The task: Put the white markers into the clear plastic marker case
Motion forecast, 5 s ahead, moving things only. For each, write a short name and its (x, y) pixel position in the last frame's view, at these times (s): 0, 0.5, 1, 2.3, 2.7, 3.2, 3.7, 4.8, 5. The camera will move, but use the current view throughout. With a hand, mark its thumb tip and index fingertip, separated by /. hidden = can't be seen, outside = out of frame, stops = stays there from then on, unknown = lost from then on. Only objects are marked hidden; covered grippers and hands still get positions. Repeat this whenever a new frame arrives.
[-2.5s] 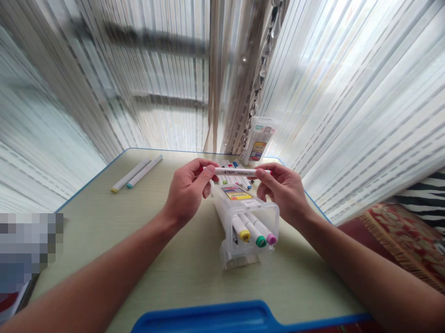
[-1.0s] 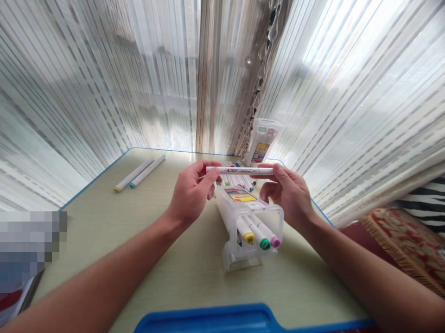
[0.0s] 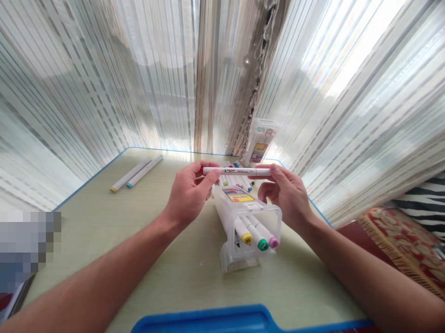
left hand: (222, 171)/(220, 171) (222, 172)/(220, 171) (221, 171)/(220, 170) (209, 165)/(218, 171) (210, 166)/(218, 171) (211, 165)/(218, 172) (211, 166)/(218, 171) (209, 169)/(217, 170) (209, 169)/(215, 169)

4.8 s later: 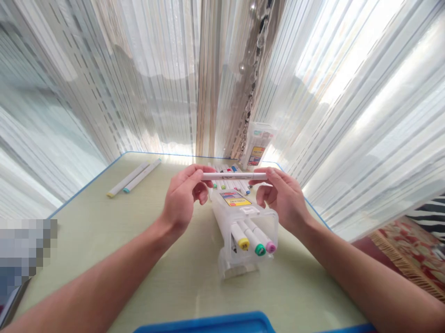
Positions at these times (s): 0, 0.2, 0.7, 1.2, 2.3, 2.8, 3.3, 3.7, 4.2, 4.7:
left hand: (206, 173)/(214, 174) (206, 174)/(213, 174) (210, 176)/(213, 174) (222, 178)/(218, 179) (211, 176)/(214, 175) (220, 179)/(218, 179) (221, 180)/(219, 180) (214, 178)/(218, 180) stops
right hand: (266, 168)/(256, 175) (265, 169)/(256, 176) (260, 173)/(256, 174) (252, 178)/(253, 178) (260, 171)/(255, 175) (254, 177)/(253, 177) (251, 179)/(254, 184) (256, 176)/(253, 182) (259, 175)/(253, 180) (254, 175)/(250, 181)

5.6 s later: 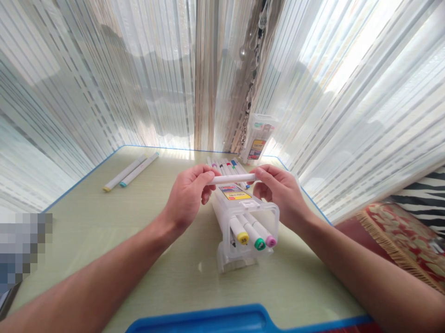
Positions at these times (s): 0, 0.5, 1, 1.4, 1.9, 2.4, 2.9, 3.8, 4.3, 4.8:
left hand: (216, 176)/(219, 179) (216, 175)/(219, 179) (221, 178)/(222, 183) stops

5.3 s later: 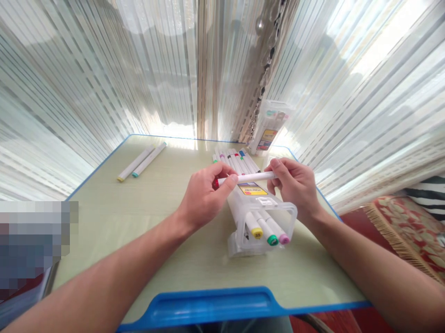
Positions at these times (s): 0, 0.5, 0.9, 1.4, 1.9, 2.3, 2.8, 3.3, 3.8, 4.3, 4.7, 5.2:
white marker with red cap: (247, 178) (246, 170) (242, 161) (242, 160) (242, 160) (241, 161) (240, 161) (241, 164) (238, 169) (238, 170) stops
left hand: (237, 176)/(236, 183) (234, 170)/(234, 174) (226, 160)/(223, 158) (220, 157)/(221, 156) (219, 158)/(221, 158) (219, 160)/(221, 159) (222, 161)/(222, 160) (225, 164)/(225, 164) (230, 169)/(230, 171) (229, 169)/(229, 172) (229, 170)/(230, 173) (230, 172)/(230, 177)
right hand: (273, 159)/(267, 175) (269, 161)/(267, 171) (269, 162)/(265, 160) (270, 159)/(266, 159) (271, 158)/(266, 160) (270, 159)/(266, 160) (269, 159)/(266, 161) (268, 160)/(265, 163) (265, 162)/(262, 165) (264, 163)/(261, 166) (263, 163)/(260, 166) (260, 167)/(258, 168)

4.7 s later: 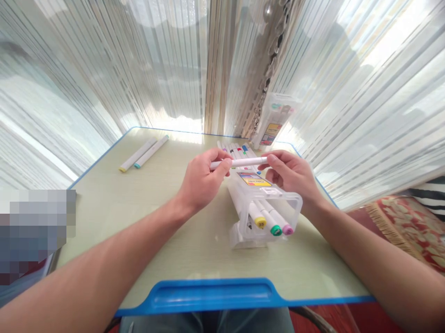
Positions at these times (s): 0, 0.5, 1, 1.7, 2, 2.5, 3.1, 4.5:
white marker with red cap: (240, 163) (240, 165) (240, 166) (242, 167) (242, 168) (242, 170) (241, 169) (244, 173)
left hand: (231, 161)/(232, 165) (232, 164)/(232, 170) (233, 165)/(233, 169) (233, 166)/(234, 172) (235, 168)/(235, 173) (235, 169)/(236, 174) (236, 169)/(236, 175) (241, 175)/(239, 183)
right hand: (266, 155)/(262, 159) (263, 159)/(261, 161) (262, 160)/(261, 163) (264, 159)/(262, 161) (262, 161)/(259, 164) (260, 161)/(259, 167) (262, 161)/(260, 164) (261, 162)/(259, 169)

